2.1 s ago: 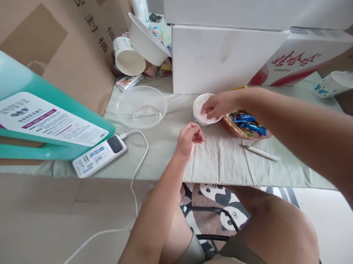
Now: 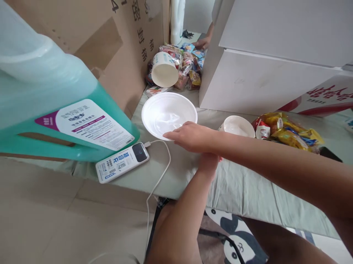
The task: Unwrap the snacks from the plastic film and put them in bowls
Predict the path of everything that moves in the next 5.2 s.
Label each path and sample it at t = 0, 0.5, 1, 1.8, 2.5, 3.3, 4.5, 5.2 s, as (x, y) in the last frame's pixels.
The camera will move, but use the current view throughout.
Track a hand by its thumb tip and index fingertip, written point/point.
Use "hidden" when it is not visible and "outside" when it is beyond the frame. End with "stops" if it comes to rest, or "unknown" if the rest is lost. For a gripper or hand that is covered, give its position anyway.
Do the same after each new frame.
white plastic bowl: (169, 116) (160, 111) stops
orange cake snack packet: hidden hidden hidden (188, 70) (285, 202) (285, 183) (268, 177) (267, 172)
clear plastic film: hidden hidden hidden (186, 69) (279, 198) (286, 180) (268, 177) (267, 172)
film-wrapped chocolate cookie packet: hidden hidden hidden (204, 25) (276, 178) stops
white utility knife: (291, 185) (291, 185) (291, 185) (291, 185) (291, 185) (291, 185) (312, 210) (302, 192)
left hand: (221, 144)/(219, 146) (222, 142)/(221, 147) (217, 139)/(214, 144) (224, 145)/(222, 149) (224, 149)/(221, 153) (295, 200)/(277, 178) (273, 187)/(260, 166) (276, 179)/(254, 161)
right hand: (174, 142)/(166, 141) (176, 80)/(179, 68) unknown

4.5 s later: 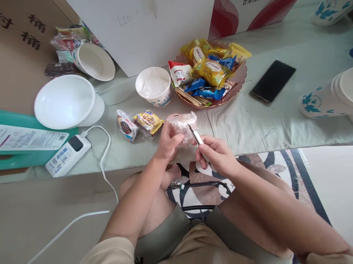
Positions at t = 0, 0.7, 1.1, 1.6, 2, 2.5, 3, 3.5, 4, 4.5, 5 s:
orange cake snack packet: (183, 126) (183, 122) (191, 128) (197, 133) (203, 134) (202, 133) (200, 128) (203, 135) (219, 137) (233, 127) (226, 116)
pink snack packet: hidden hidden hidden hidden hidden hidden hidden hidden hidden (221, 121) (213, 113)
clear plastic film: (183, 126) (183, 122) (191, 128) (196, 132) (203, 133) (206, 131) (193, 128) (185, 129) (186, 133) (182, 121) (180, 131)
white utility knife: (200, 142) (227, 127) (236, 130) stops
left hand: (184, 134)/(179, 118) (185, 125)/(173, 116) (190, 129)/(186, 124) (169, 125)/(167, 127) (175, 137)/(177, 119) (183, 125)/(183, 131) (166, 81)/(165, 100) (150, 81)/(153, 98) (137, 86)/(139, 97) (113, 92)/(116, 100) (117, 87)/(119, 103)
right hand: (197, 144)/(194, 147) (226, 129)/(225, 125) (200, 141)/(200, 122) (222, 128)/(219, 129) (241, 131)/(242, 127) (207, 147)/(199, 145) (204, 141)/(189, 128) (215, 138)/(196, 122) (222, 141)/(214, 129) (227, 138)/(223, 126) unknown

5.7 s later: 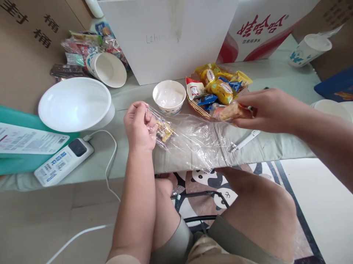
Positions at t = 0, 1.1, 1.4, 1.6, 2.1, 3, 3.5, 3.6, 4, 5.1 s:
orange cake snack packet: (234, 112) (218, 103) (215, 107) (236, 69) (205, 85) (207, 83) stops
pink snack packet: (221, 114) (210, 104) (207, 107) (219, 105) stops
clear plastic film: (193, 141) (194, 140) (192, 139) (193, 139) (191, 139) (191, 148) (211, 153) (214, 149) (222, 141) (206, 150)
left hand: (148, 96)/(145, 109) (152, 97)/(150, 108) (151, 97)/(148, 108) (150, 96)/(147, 108) (152, 94)/(149, 107) (161, 107)/(157, 124) (174, 140)/(162, 116) (176, 137)/(166, 120) (192, 134)/(172, 107) (176, 145)/(170, 137)
right hand: (236, 120)/(252, 116) (218, 112)/(230, 110) (217, 111)/(227, 109) (230, 80)/(236, 75) (200, 80)/(202, 78) (199, 136)/(191, 115) (265, 133)/(265, 133) (279, 126)/(272, 119) (253, 127)/(259, 122) (236, 143)/(236, 127)

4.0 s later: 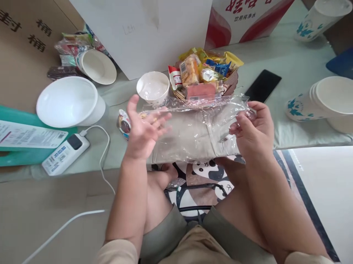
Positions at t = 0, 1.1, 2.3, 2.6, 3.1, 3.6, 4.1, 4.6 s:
clear plastic film: (199, 131) (188, 141) (193, 145) (185, 165) (196, 132) (209, 156) (190, 146) (195, 131)
left hand: (159, 124)/(146, 99) (155, 137)/(150, 129) (156, 122)/(151, 125) (173, 137)/(165, 136) (175, 135)/(193, 132) (193, 140)/(191, 140) (169, 135)/(179, 131) (176, 129)/(163, 116)
right hand: (234, 115)/(242, 109) (220, 133)/(224, 117) (232, 125)/(236, 119) (218, 142)/(219, 127) (201, 134)/(201, 138) (211, 142)/(210, 134) (201, 138)/(206, 119) (203, 134)/(208, 132)

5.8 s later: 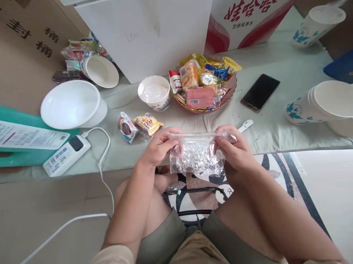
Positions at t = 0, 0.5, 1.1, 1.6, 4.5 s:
clear plastic film: (197, 153) (189, 143) (189, 151) (195, 142) (151, 98)
left hand: (181, 139)/(183, 138) (182, 141)/(175, 128) (179, 147)/(179, 140) (195, 149)/(194, 144) (84, 128)/(94, 134)
right hand: (215, 138)/(212, 137) (199, 145)/(206, 142) (205, 145)/(203, 138) (197, 145)/(193, 140) unknown

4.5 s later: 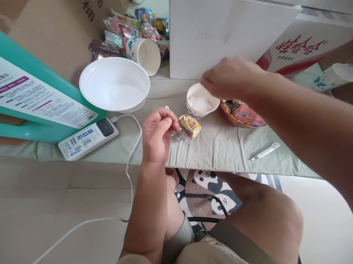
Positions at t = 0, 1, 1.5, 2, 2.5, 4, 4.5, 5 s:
yellow snack packet: (190, 126) (227, 146) (225, 143) (215, 141) (230, 142) (237, 144) (297, 89) (267, 93)
dark brown snack packet: hidden hidden (235, 140) (222, 138) (239, 139) (237, 138) (312, 81) (280, 77)
clear plastic film: (189, 129) (224, 146) (215, 139) (210, 136) (215, 141) (207, 158) (213, 150) (214, 149)
left hand: (174, 116)/(173, 123) (232, 144)/(232, 139) (223, 122)/(210, 129) (206, 127)/(199, 126) (214, 128)/(204, 132) (211, 136)/(205, 135) (207, 131)/(203, 133) (205, 130)/(201, 132)

